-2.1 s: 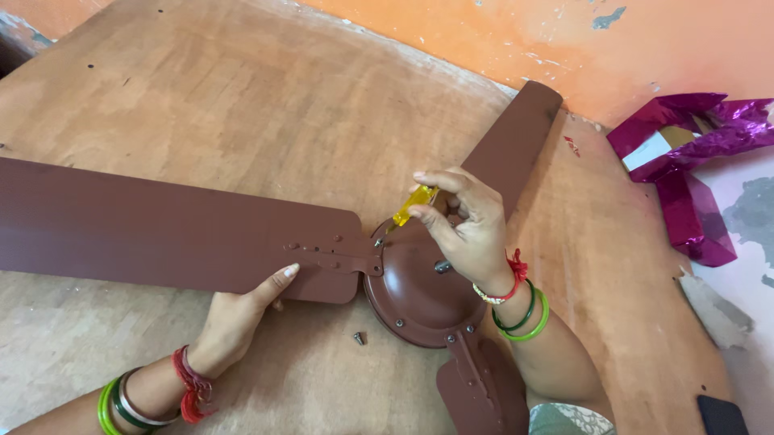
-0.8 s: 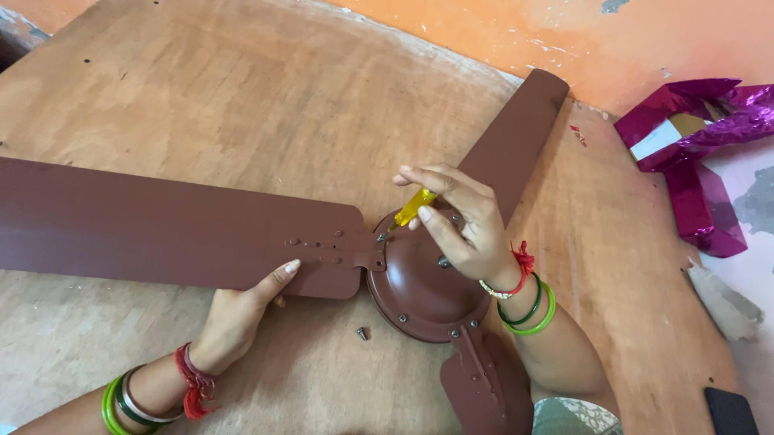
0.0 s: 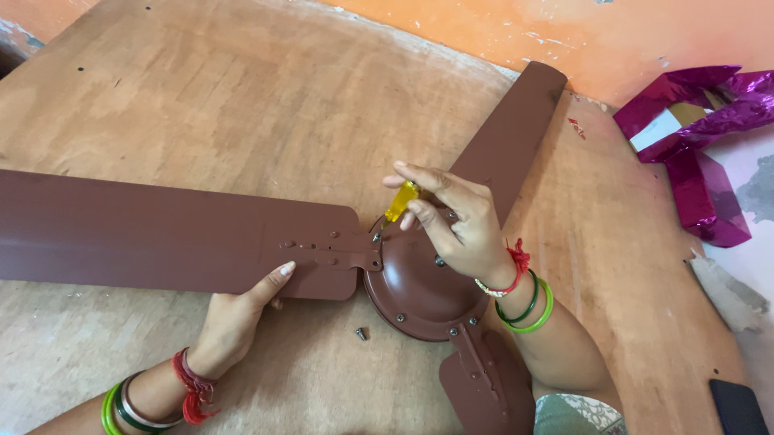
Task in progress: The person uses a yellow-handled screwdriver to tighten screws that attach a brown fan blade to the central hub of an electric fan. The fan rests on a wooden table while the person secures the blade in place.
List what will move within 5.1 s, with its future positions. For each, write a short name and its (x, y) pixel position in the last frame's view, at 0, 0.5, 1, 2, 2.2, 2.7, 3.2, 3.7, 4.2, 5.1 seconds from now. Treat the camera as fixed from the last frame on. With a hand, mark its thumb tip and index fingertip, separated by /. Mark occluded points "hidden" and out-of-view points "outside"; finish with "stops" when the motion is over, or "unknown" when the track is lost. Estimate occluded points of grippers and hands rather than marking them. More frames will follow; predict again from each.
right hand: (412, 200)/(400, 166) (418, 206)/(405, 166) (417, 202)/(401, 166) (406, 209)/(398, 172) (405, 216)/(404, 184) (421, 210)/(400, 176) (401, 217)/(398, 176) (404, 211)/(401, 184) (411, 207)/(411, 177) (421, 200)/(404, 173)

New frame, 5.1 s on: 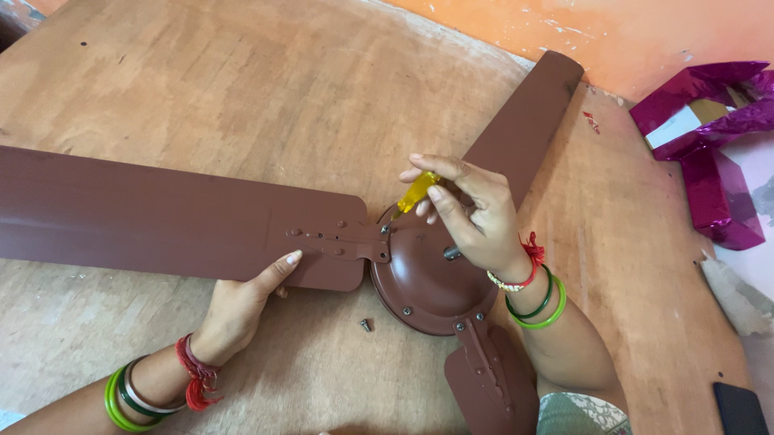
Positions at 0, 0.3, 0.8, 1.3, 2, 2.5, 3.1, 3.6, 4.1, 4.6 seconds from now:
right hand: (435, 187)/(418, 158) (420, 196)/(424, 168) (442, 185)/(422, 158) (423, 193)/(429, 170) (420, 198)/(421, 166) (436, 190)/(418, 161) (414, 198)/(422, 168) (420, 198)/(429, 173) (434, 189)/(419, 157) (420, 200)/(419, 173)

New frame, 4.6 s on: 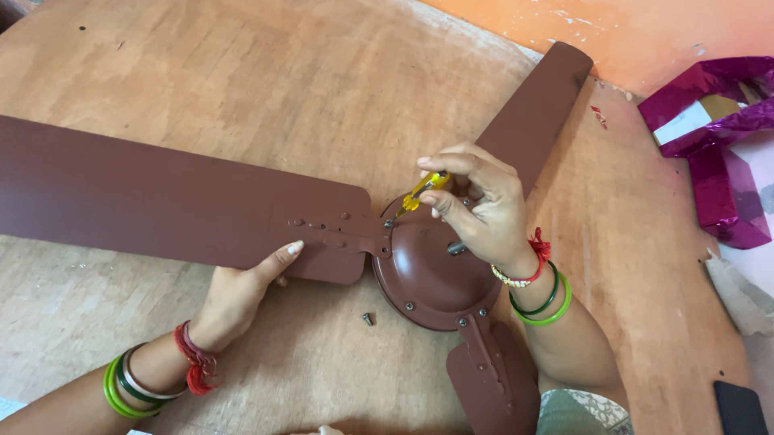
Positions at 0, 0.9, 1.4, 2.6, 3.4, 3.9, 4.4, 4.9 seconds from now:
right hand: (425, 193)/(425, 165) (422, 189)/(430, 166) (429, 191)/(427, 168) (423, 194)/(421, 172) (446, 182)/(427, 162) (430, 185)/(430, 166) (443, 180)/(430, 160) (426, 194)/(435, 162)

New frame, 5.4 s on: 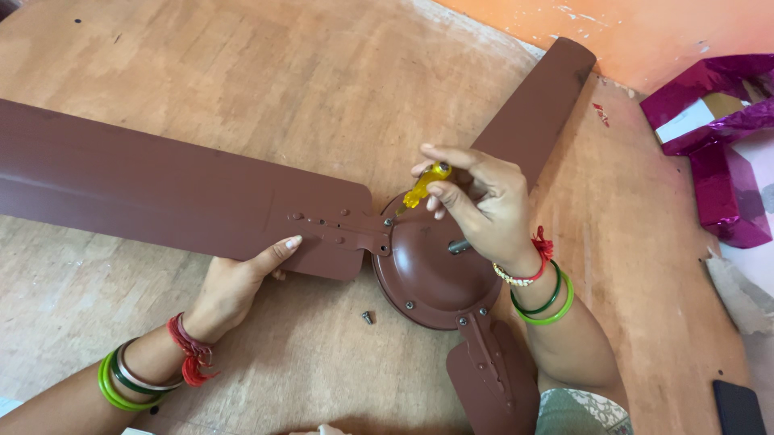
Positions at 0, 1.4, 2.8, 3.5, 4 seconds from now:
right hand: (433, 182)/(428, 148) (427, 192)/(437, 167) (425, 184)/(436, 167) (422, 196)/(433, 176) (427, 182)/(411, 145)

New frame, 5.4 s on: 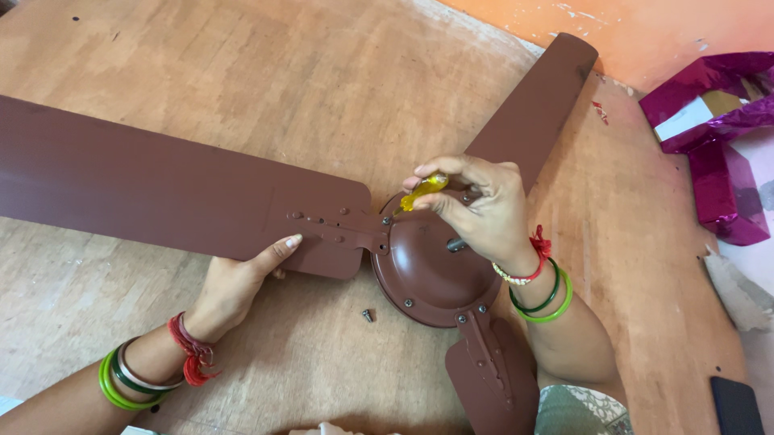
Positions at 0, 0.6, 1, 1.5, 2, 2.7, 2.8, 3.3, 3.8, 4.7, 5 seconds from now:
yellow-handled screwdriver: (416, 195) (415, 196) (413, 200) (413, 202) (414, 198) (423, 178) (424, 178) (421, 183) stops
left hand: (292, 241)/(288, 237) (291, 241)/(288, 238) (292, 241)/(289, 239) (292, 241)/(289, 243) (291, 241)/(288, 239) (283, 236)/(282, 218) (269, 235)/(277, 213) (275, 222)/(278, 205) (274, 223)/(273, 215) (273, 226)/(275, 225) (275, 228)/(280, 234)
right hand: (420, 196)/(418, 169) (421, 193)/(408, 166) (426, 197)/(411, 179) (420, 200)/(414, 183) (421, 200)/(418, 178) (431, 175)/(420, 138) (432, 175)/(420, 138) (426, 180)/(415, 156) (426, 181)/(417, 161) (429, 180)/(423, 161) (431, 178)/(425, 159)

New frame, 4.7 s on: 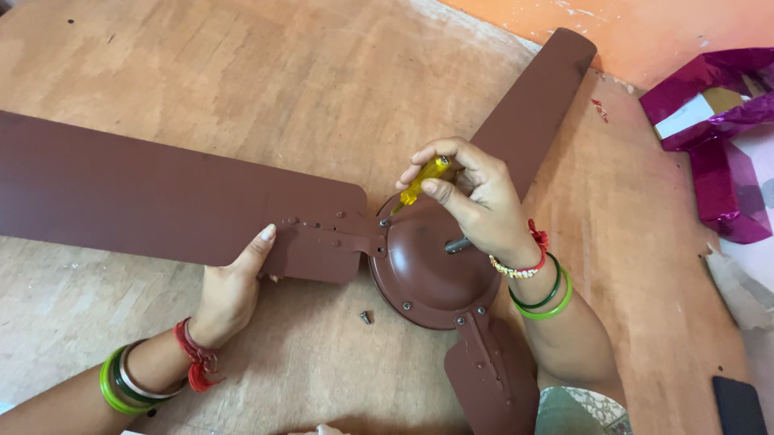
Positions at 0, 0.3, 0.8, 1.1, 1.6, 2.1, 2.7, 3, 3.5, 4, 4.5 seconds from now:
brown fan blade: (184, 202) (185, 201) (185, 180) (186, 185) (185, 188) stops
right hand: (424, 180)/(417, 162) (426, 178)/(419, 160) (421, 180)/(414, 162) (423, 183)/(414, 163) (422, 190)/(414, 171) (419, 193)/(414, 174) (421, 189)/(415, 176) (419, 184)/(419, 169) (416, 189)/(409, 150) (419, 179)/(403, 147) (416, 187)/(406, 174)

